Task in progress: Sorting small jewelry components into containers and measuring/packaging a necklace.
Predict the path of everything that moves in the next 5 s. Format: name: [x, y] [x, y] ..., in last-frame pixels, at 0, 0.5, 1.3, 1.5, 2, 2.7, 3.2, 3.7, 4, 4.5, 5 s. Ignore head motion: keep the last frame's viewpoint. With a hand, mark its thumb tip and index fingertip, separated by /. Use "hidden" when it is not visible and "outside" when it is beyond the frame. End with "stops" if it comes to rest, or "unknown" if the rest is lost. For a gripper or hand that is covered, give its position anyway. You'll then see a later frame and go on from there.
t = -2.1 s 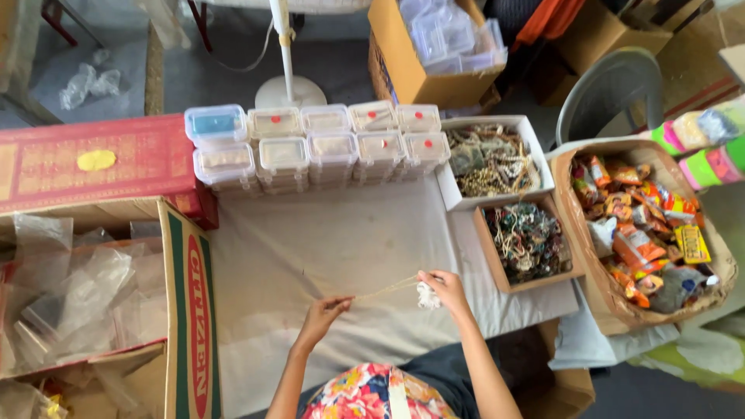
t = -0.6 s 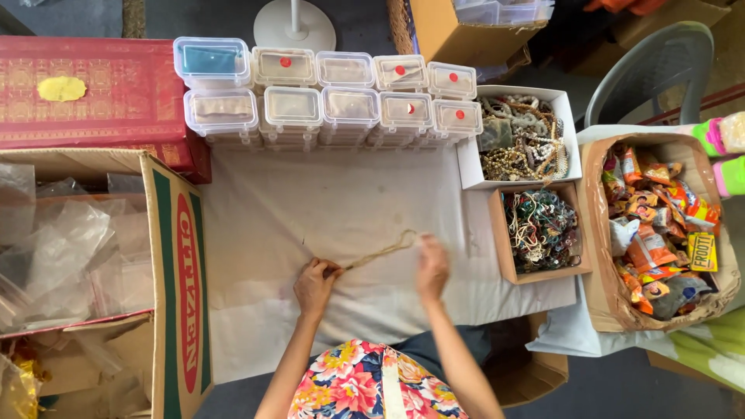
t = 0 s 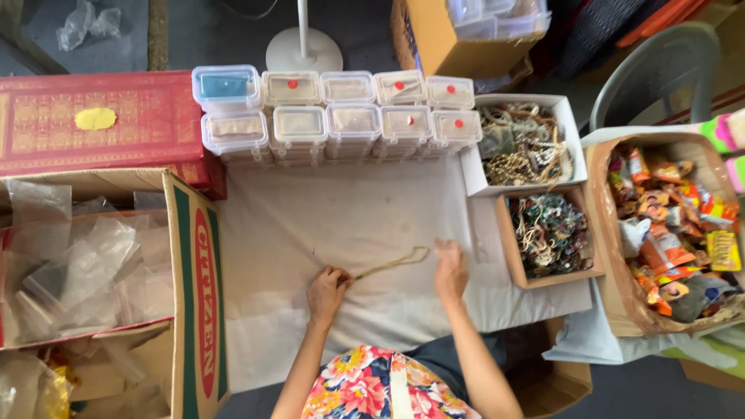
small white wiping cloth: [441, 246] [433, 261] [433, 257] [393, 256] [435, 253] [432, 268] [435, 251] [432, 259] [407, 252] [429, 261] [432, 269]
right hand: [442, 262]/[433, 244] [437, 276]/[426, 258] [437, 265]/[429, 252] [390, 273]/[387, 258] [437, 259]/[432, 242] [429, 271]/[430, 264] [428, 254]/[433, 241] [435, 266]/[432, 253] [402, 267]/[400, 253] [435, 264]/[430, 250] [431, 274]/[429, 266]

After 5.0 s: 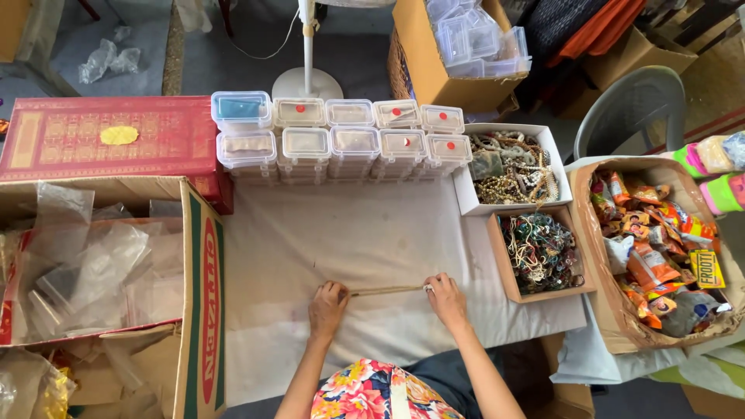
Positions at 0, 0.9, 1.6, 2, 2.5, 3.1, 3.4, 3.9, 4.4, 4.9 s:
gold chain necklace: [388, 290] [395, 283] [388, 289] [388, 288] [390, 283] [396, 287] [396, 272] [398, 274] [396, 280] [391, 288]
small white wiping cloth: [428, 286] [430, 288] [422, 270] [423, 271] [397, 282] [434, 280] [435, 270] [372, 282] [436, 268] [432, 280]
right hand: [428, 292]/[426, 283] [431, 294]/[431, 286] [415, 281]/[416, 264] [420, 282]/[415, 273] [400, 286]/[395, 276] [434, 285]/[433, 278] [436, 276]/[435, 267] [372, 302]/[362, 285] [437, 278]/[433, 262] [431, 283]/[432, 274]

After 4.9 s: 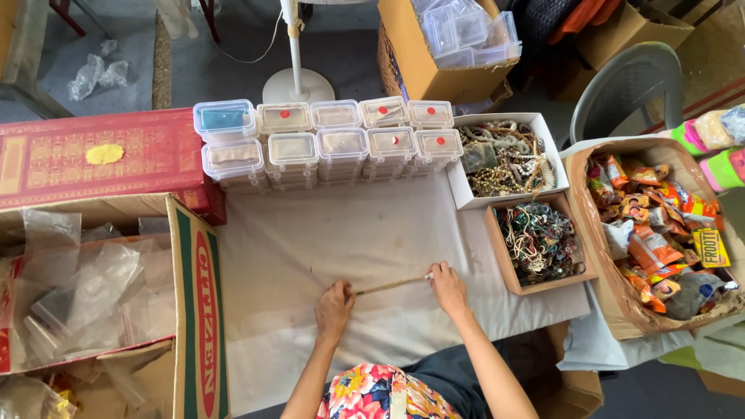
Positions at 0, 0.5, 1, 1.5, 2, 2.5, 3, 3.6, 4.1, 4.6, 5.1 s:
gold chain necklace: [390, 285] [386, 283] [394, 280] [404, 277] [397, 284] [364, 288] [391, 275] [400, 278] [390, 288] [400, 285] [398, 289]
small white wiping cloth: [431, 275] [413, 263] [432, 268] [376, 281] [440, 270] [447, 265] [371, 280] [369, 281] [424, 262] [450, 269] [444, 276]
right hand: [430, 278]/[431, 269] [405, 278]/[406, 262] [422, 281]/[420, 272] [381, 294]/[372, 283] [441, 276]/[434, 263] [440, 275]/[438, 268] [377, 300]/[368, 289] [375, 298]/[365, 286] [418, 273]/[415, 263] [445, 279]/[439, 269] [439, 281]/[437, 275]

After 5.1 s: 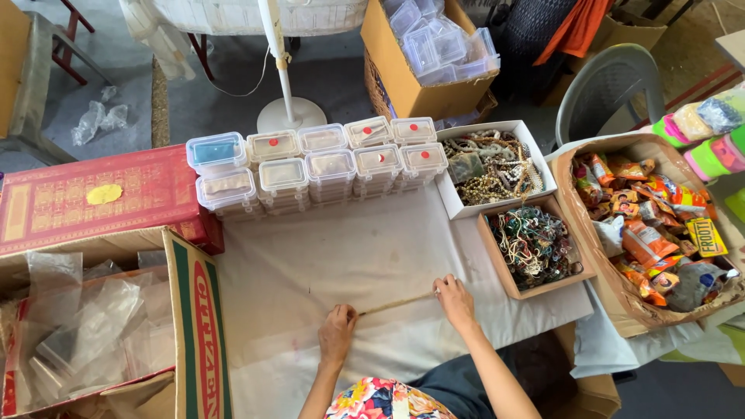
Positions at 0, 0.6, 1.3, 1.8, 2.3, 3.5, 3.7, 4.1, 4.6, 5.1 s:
gold chain necklace: [397, 304] [399, 295] [402, 293] [386, 303] [398, 301] [376, 292] [378, 294] [394, 287] [371, 301] [385, 306]
small white wiping cloth: [439, 287] [368, 300] [366, 297] [396, 281] [454, 279] [501, 293] stops
left hand: [356, 316]/[353, 313] [353, 316]/[350, 306] [353, 315]/[348, 307] [356, 315]/[346, 310] [356, 316]/[347, 312] [377, 292]/[378, 292] [373, 288]/[377, 288] [380, 303]/[387, 306] [365, 297]/[370, 291] [384, 306]/[386, 311]
right hand: [437, 293]/[435, 287] [374, 317]/[367, 308] [374, 312]/[367, 301] [395, 297]/[389, 289] [451, 289]/[447, 281] [387, 290]/[385, 281] [385, 296]/[384, 290] [408, 276]/[406, 272] [375, 317]/[377, 311] [392, 298]/[390, 296]

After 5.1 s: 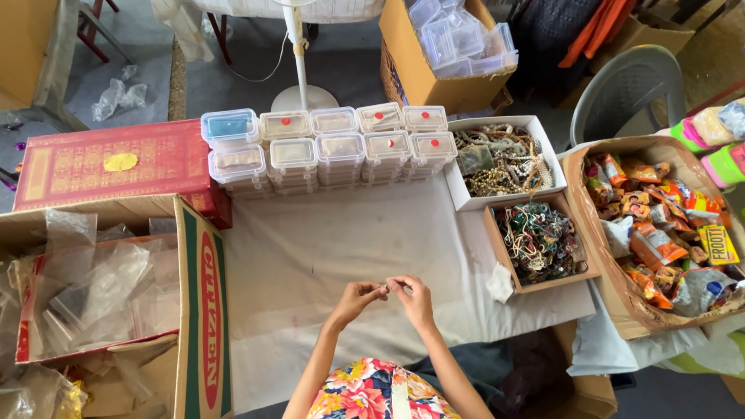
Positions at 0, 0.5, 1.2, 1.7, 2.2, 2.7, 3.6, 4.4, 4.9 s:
gold chain necklace: [385, 289] [369, 270] [383, 291] [370, 279] [383, 291] [364, 277] [383, 295] [382, 289] [381, 288]
left hand: [384, 289]/[385, 295] [363, 271]/[369, 264] [381, 287]/[386, 294] [367, 279]/[369, 275] [381, 290]/[383, 299] [359, 274]/[364, 272] [382, 295]/[385, 299] [389, 301]/[388, 291] [377, 286]/[379, 292]
right hand: [393, 281]/[391, 279] [375, 297]/[377, 290] [391, 279]/[390, 276] [375, 298]/[374, 290] [388, 284]/[386, 282] [373, 299]/[371, 289] [387, 285]/[384, 280] stops

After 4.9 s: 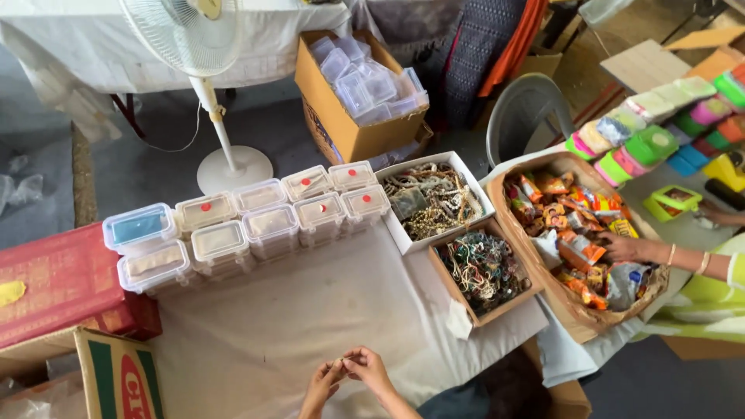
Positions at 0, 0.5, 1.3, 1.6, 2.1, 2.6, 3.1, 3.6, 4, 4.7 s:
gold chain necklace: [342, 365] [346, 364] [346, 373] [345, 369] [336, 357] [334, 341] [337, 342] [332, 353] stops
left hand: [339, 360]/[343, 363] [340, 360]/[345, 365] [346, 371]/[341, 369] [346, 368]/[331, 359] [338, 355]/[325, 349] [334, 356]/[325, 345] [336, 364]/[330, 347] [332, 375]/[313, 352] outside outside
right hand: [347, 359]/[345, 355] [349, 360]/[347, 357] [350, 366]/[349, 361] [352, 363]/[349, 358] [342, 351]/[343, 343] [351, 344]/[349, 327] [350, 342]/[349, 324] [356, 346]/[357, 323] [351, 341]/[354, 317] [350, 337]/[353, 316]

